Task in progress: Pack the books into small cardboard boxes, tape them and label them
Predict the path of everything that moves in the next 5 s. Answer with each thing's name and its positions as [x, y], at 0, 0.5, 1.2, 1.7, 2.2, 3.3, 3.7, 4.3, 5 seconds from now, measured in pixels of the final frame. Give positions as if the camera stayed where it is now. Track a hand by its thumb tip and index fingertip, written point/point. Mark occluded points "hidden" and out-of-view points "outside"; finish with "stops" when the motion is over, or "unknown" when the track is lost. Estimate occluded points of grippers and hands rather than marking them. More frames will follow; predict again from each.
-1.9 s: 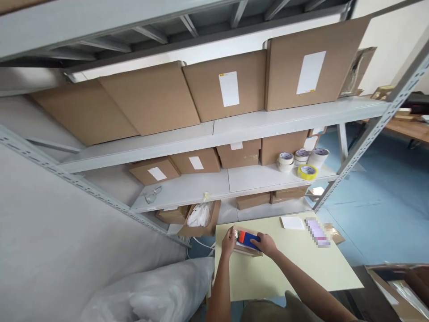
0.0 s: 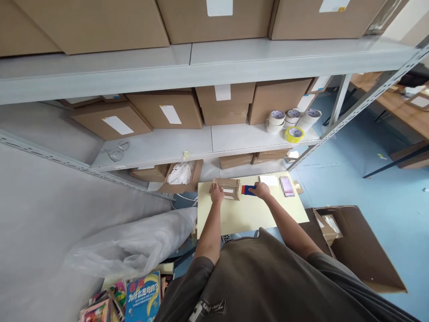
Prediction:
small cardboard box: [227, 189] [230, 189] [242, 189] [227, 189] [243, 191] stops
orange and blue tape dispenser: [249, 190] [259, 190] [273, 190] [231, 185] [260, 187] [278, 196] [279, 200] stops
left hand: [222, 188]/[217, 183] [222, 188]/[220, 184] [229, 186]/[227, 184] [217, 180]/[219, 180] [236, 185]/[234, 183] [237, 187]/[234, 185] [237, 186]/[236, 188] unknown
right hand: [250, 189]/[254, 190] [260, 188]/[265, 190] [274, 188]/[280, 192] [233, 184]/[237, 184] [261, 186]/[266, 186] [277, 200]/[277, 200] [253, 189]/[251, 191] [251, 197]/[250, 198] [271, 182]/[273, 175]

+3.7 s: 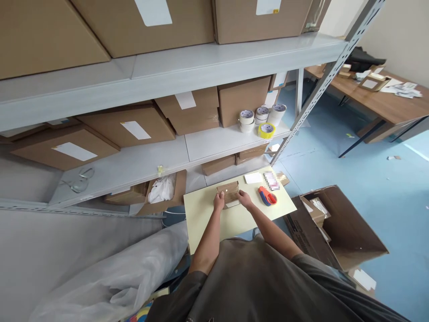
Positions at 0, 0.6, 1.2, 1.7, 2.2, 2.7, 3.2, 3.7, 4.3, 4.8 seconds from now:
white adhesive label: hidden hidden [252, 176] [252, 176] [254, 174] [268, 168] [276, 167] [257, 177] [228, 171] [234, 171]
right hand: [238, 191]/[237, 193] [238, 199]/[238, 200] [256, 180]/[256, 172] [257, 184]/[253, 179] [256, 183]/[255, 173] [272, 166]/[270, 169] [282, 165]/[280, 170] [257, 174]/[258, 176] [244, 178]/[241, 182] [248, 178]/[246, 182]

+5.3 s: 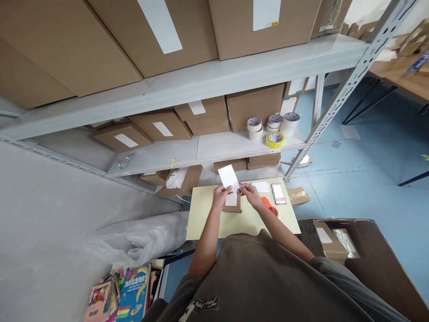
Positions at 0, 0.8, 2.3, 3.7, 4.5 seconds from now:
white adhesive label: [229, 178] [229, 179] [244, 187] [185, 189] [160, 200]
left hand: [233, 186]/[233, 186] [234, 186]/[233, 185] [237, 190]/[238, 190] [175, 192]/[180, 192] [160, 206]/[166, 207]
right hand: [239, 187]/[238, 190] [241, 187]/[241, 191] [239, 192]/[240, 195] [203, 189]/[207, 186] [170, 196]/[173, 202]

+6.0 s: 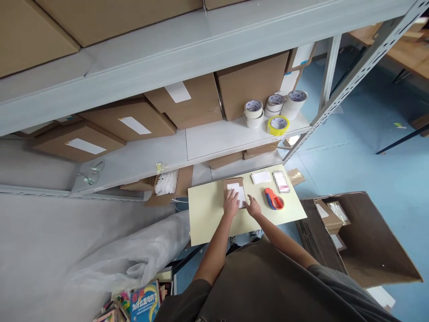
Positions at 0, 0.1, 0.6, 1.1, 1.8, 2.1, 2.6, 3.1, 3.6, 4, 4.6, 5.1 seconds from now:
small cardboard box: [235, 193] [234, 192] [222, 191] [239, 181] [325, 203] [344, 207] [334, 206] stops
orange and blue tape dispenser: [273, 199] [273, 199] [273, 199] [273, 199] [273, 199] [273, 199] [273, 199] [273, 199] [273, 199] [271, 199] [271, 198] [265, 193]
white adhesive label: [236, 194] [236, 193] [225, 189] [240, 179] [320, 201] [339, 206] [335, 204] stops
left hand: [239, 201]/[238, 195] [242, 202]/[239, 192] [217, 207]/[210, 198] [233, 201]/[228, 187] [348, 222]/[345, 207] [383, 223]/[379, 209] [367, 197]/[363, 188] [305, 183]/[300, 171] [239, 185]/[235, 175] [249, 205]/[245, 195] [258, 223]/[256, 220] [245, 212]/[243, 201]
right hand: [244, 202]/[246, 197] [241, 204]/[242, 199] [224, 205]/[224, 205] [241, 205]/[242, 199] [360, 235]/[359, 233] [390, 238]/[388, 235] [420, 227]/[421, 220] [336, 191]/[336, 182] [264, 188]/[266, 176] [271, 200]/[273, 188] [267, 204]/[269, 200] [267, 207]/[268, 201]

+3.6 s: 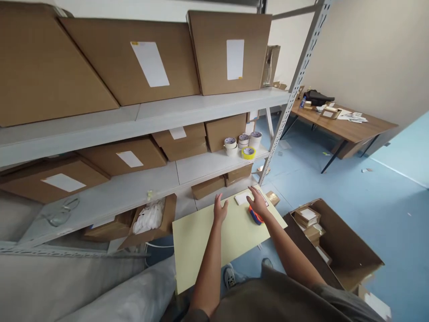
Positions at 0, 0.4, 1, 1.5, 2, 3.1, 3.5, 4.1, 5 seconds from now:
orange and blue tape dispenser: [255, 216] [256, 214] [257, 218] [250, 206] [232, 208] [232, 188] [225, 166] [219, 164] [217, 168]
left hand: [228, 199]/[223, 193] [239, 217]/[235, 211] [250, 238]/[248, 237] [237, 217]/[234, 210] [219, 216]/[221, 214] [214, 185]/[217, 183] [212, 194]/[192, 185] [202, 201]/[198, 194] outside
right hand: [249, 197]/[248, 187] [257, 211]/[256, 201] [255, 222]/[256, 218] [254, 215]/[254, 210] [234, 218]/[233, 212] [231, 194]/[232, 183] [222, 171]/[224, 165] [213, 170]/[211, 164] [165, 287]/[155, 275]

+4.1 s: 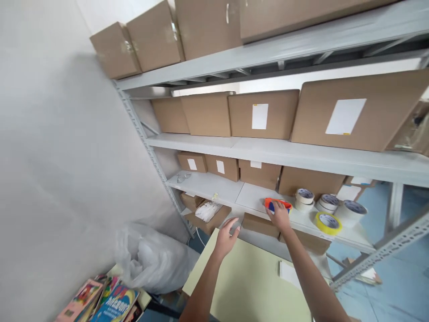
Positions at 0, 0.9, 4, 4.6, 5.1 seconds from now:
small pink book: hidden outside [182, 275] [229, 275] [215, 238]
left hand: [238, 226]/[239, 218] [139, 296]/[139, 282] unknown
right hand: [267, 208]/[270, 201] [182, 263]/[184, 248] [195, 277]/[198, 271] [237, 279]/[240, 274] [228, 250]/[234, 244]

